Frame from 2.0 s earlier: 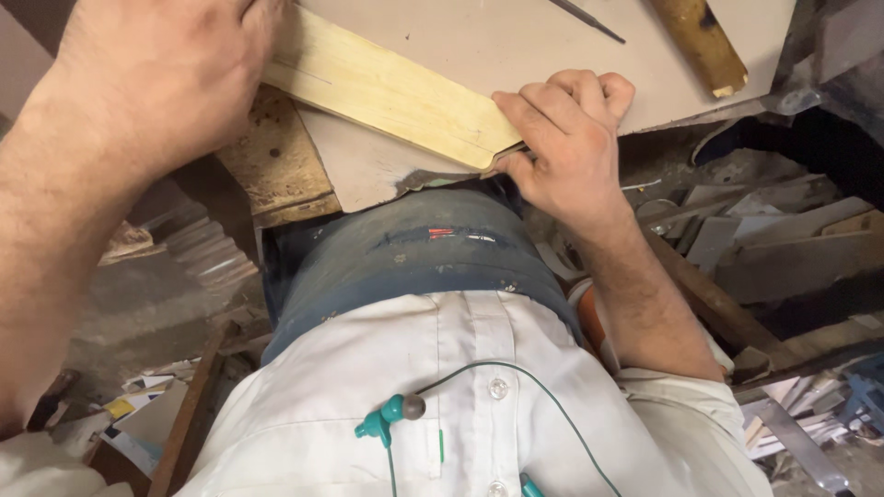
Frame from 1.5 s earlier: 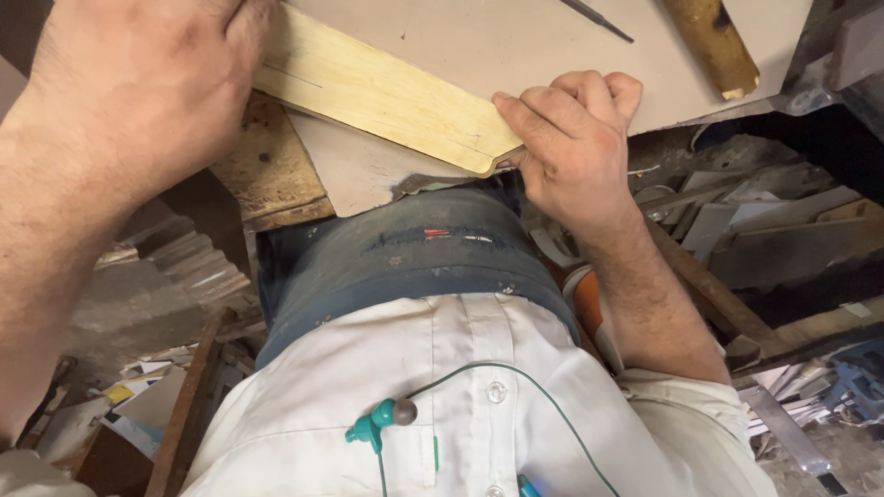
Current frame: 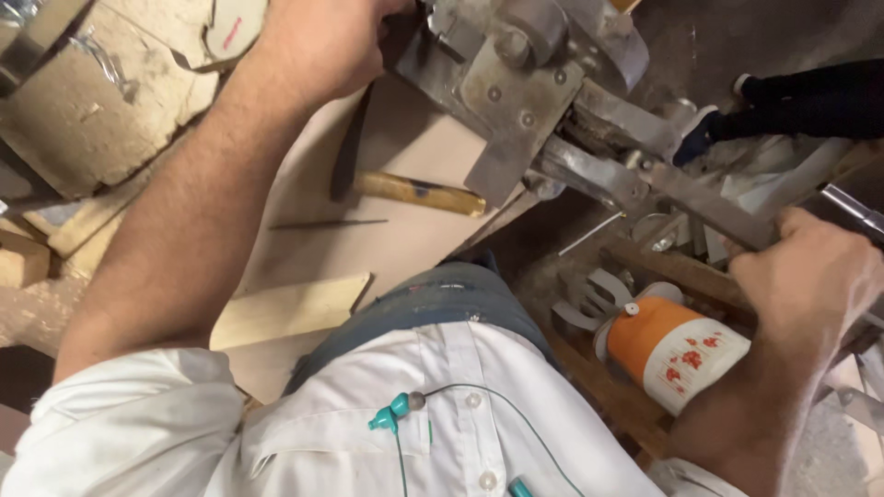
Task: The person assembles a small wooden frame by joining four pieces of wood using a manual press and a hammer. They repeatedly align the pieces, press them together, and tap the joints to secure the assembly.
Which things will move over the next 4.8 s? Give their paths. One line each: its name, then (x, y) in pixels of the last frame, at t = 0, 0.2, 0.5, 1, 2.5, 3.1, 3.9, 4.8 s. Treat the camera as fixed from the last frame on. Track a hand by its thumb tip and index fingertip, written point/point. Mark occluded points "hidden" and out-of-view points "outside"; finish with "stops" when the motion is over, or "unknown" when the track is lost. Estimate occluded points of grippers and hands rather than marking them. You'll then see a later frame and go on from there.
pale angled wooden piece: (287, 312) (287, 312) (287, 312) (287, 312) (278, 227) (253, 238) stops
bent steel strip: (418, 8) (415, 7) (415, 12) hidden (304, 248) (309, 239) (169, 290) (193, 258)
wooden-handled hammer: (394, 188) (394, 188) (394, 188) (394, 188) (394, 188) (394, 188) (478, 61) (297, 185)
left hand: (369, 37)/(396, 12) (359, 31)/(398, 12) (353, 29)/(394, 14) (343, 66)/(394, 35) (258, 249)/(252, 206) (270, 281)/(238, 256) (132, 300)/(154, 314) (180, 265)/(174, 274)
right hand: (724, 239)/(767, 230) (699, 245)/(737, 242) (706, 244)/(737, 235) (681, 241)/(735, 220) (386, 223)/(357, 184) (411, 202)/(394, 205) (460, 54)/(469, 15) (347, 225)/(305, 168)

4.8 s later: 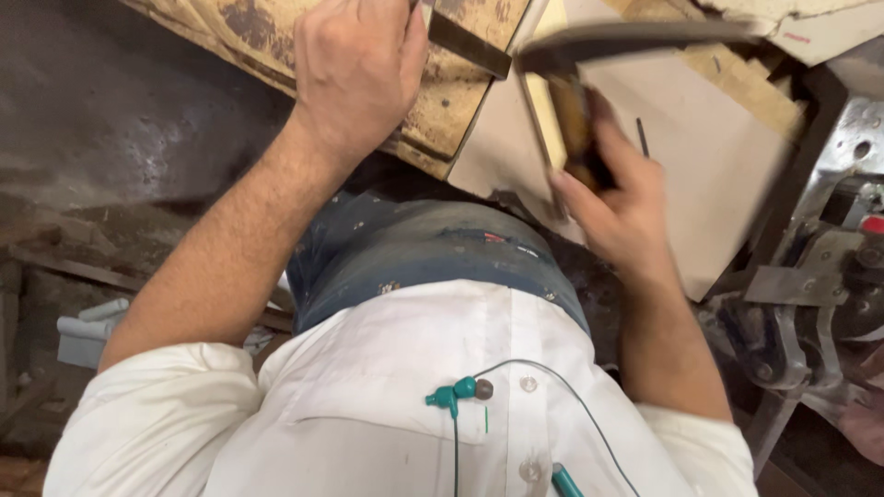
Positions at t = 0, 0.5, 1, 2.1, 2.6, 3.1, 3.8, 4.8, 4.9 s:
pale angled wooden piece: (546, 108) (546, 108) (546, 108) (546, 108) (546, 108) (546, 108) (546, 108) (596, 116) (587, 126)
bent steel strip: (439, 28) (436, 27) (437, 21) hidden hidden (483, 67) (509, 129) (552, 136) (544, 141)
wooden-handled hammer: (572, 104) (484, 37) (486, 39) (478, 70) (490, 89) (654, 146) (809, 165) stops
right hand: (567, 172)/(606, 107) (516, 106)/(507, 25) (514, 120)/(510, 37) (524, 138)/(511, 62) (518, 151)/(507, 77) (615, 202)/(665, 131) (626, 203)/(672, 152) (579, 176)/(606, 127) (585, 182)/(608, 131)

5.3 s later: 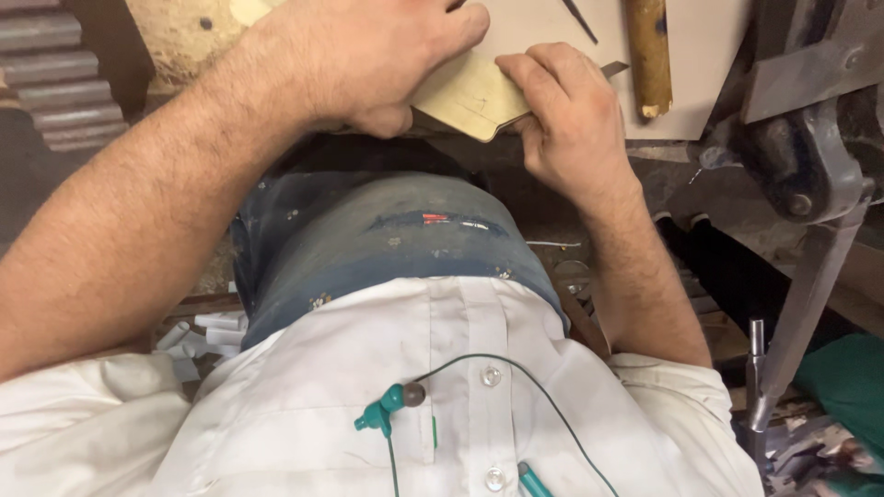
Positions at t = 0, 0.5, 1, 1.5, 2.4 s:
pale angled wooden piece: (449, 86) (388, 55) (396, 78) (408, 113) (408, 113)
bent steel strip: (431, 119) (454, 130) (619, 65) (123, 173) (334, 160)
wooden-handled hammer: (646, 39) (646, 39) (646, 39) (708, 25) (404, 336)
left hand: (396, 100)/(448, 36) (423, 104)/(452, 77) (469, 165)/(468, 129) (140, 214)/(130, 202) (345, 212)/(336, 213)
right hand: (526, 114)/(511, 67) (519, 118)/(535, 89) (736, 49)/(796, 10) (700, 49)/(730, 30) (457, 345)/(524, 314)

